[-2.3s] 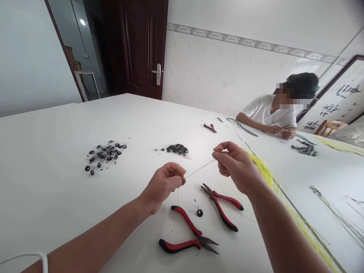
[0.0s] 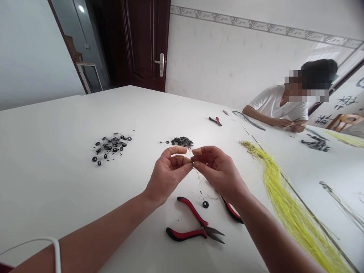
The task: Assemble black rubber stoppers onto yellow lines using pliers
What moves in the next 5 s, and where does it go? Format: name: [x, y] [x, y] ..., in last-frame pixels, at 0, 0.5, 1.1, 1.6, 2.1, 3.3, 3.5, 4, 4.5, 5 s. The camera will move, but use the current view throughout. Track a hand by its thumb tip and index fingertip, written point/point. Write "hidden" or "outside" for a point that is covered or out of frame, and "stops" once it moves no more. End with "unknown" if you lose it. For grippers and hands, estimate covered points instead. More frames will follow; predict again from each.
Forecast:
yellow line with hooks: [197, 174] [196, 173] [192, 171] [191, 167] [187, 169] [188, 165] [188, 167] [184, 163] [184, 168] [183, 167]
left hand: [193, 163]/[187, 152] [197, 169]/[193, 155] [185, 155]/[179, 148] [184, 153]/[179, 147] [184, 153]/[179, 147] [188, 157]/[184, 151] [187, 157]/[183, 151] [183, 152]/[179, 148] [186, 156]/[179, 149] [185, 157]/[177, 151]
right hand: [196, 162]/[195, 154] [199, 165]/[196, 154] [191, 165]/[191, 156] [193, 164]/[193, 158] [190, 165]/[191, 158] [192, 165]/[194, 156] [193, 164]/[193, 160] [199, 162]/[196, 153] [193, 165]/[199, 163] [192, 164]/[197, 163]

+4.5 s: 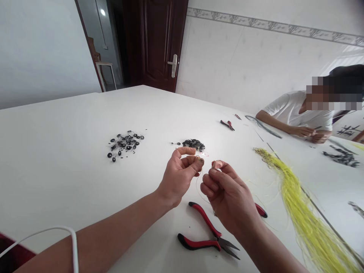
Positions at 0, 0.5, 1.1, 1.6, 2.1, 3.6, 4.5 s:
left hand: [204, 159]/[195, 152] [203, 160]/[194, 153] [200, 158]/[193, 154] stops
right hand: [211, 170]/[218, 168] [209, 169]/[216, 168] [220, 159]/[218, 159] [211, 163]/[217, 154] [201, 176]/[204, 163] [195, 205]/[185, 195] [192, 208]/[182, 197]

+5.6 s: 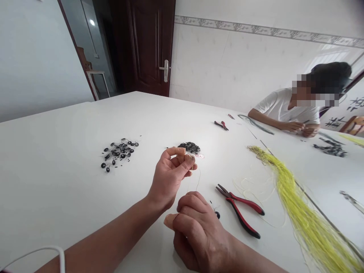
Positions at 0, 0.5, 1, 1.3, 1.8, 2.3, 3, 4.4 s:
yellow line with hooks: [198, 174] [192, 175] [190, 171] [196, 168] [195, 173] [195, 174] [201, 175] [181, 154]
left hand: [194, 159]/[186, 154] [191, 157]/[183, 152] [194, 157]/[185, 151] [198, 160]/[190, 154] [199, 162]/[192, 160] [199, 162]/[192, 156] [205, 170]/[197, 159] [182, 150]/[178, 145]
right hand: [184, 226]/[167, 227] [196, 223]/[185, 232] [192, 177]/[192, 183] [197, 183]/[194, 181] [200, 187]/[192, 181] [199, 192]/[192, 187] [215, 166]/[215, 153] [194, 178]/[194, 166]

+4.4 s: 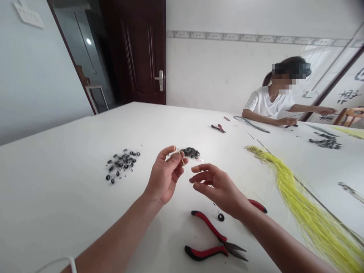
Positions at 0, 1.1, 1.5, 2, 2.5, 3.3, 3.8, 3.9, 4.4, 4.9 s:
yellow line with hooks: [182, 159] [227, 162] [282, 147] hidden [347, 197] stops
red and black flat-nose pliers: [253, 206] [253, 206] [253, 206] [253, 206] [253, 206] [253, 206] [253, 206] [242, 204] [237, 193] [233, 204]
left hand: [182, 156]/[178, 151] [211, 191]/[213, 180] [216, 191]/[217, 178] [215, 186]/[210, 178] unknown
right hand: [196, 181]/[195, 170] [267, 128]/[285, 120] [331, 87]/outside unknown

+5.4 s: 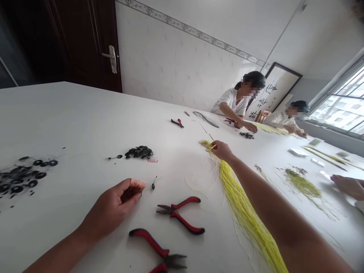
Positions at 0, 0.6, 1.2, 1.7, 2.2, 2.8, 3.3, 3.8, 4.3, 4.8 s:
yellow line with hooks: hidden [217, 160] [215, 163] [215, 165] [210, 176] hidden [170, 164] [191, 158] outside [326, 164]

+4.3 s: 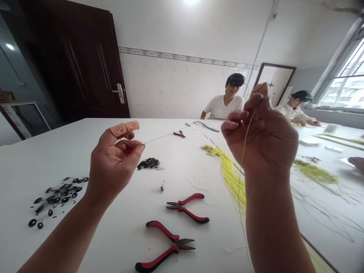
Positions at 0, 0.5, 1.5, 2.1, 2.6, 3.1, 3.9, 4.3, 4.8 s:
yellow line with hooks: [248, 129] [249, 141] [209, 153] [151, 172] [151, 184] [155, 175] [141, 190] [140, 199] [135, 201]
left hand: [144, 146]/[138, 126] [170, 169]/[173, 151] [162, 166]/[168, 148] [151, 162]/[142, 143] [158, 165]/[147, 144] [160, 179]/[155, 134] [151, 161]/[155, 149] [154, 166]/[162, 151] [156, 165]/[151, 152]
right hand: [260, 102]/[257, 90] [283, 102]/[279, 82] [214, 123]/[232, 101] [161, 159]/[164, 136] [162, 174]/[156, 152] [167, 163]/[166, 138] [156, 163]/[162, 141] [160, 165]/[164, 142] [164, 159]/[162, 144]

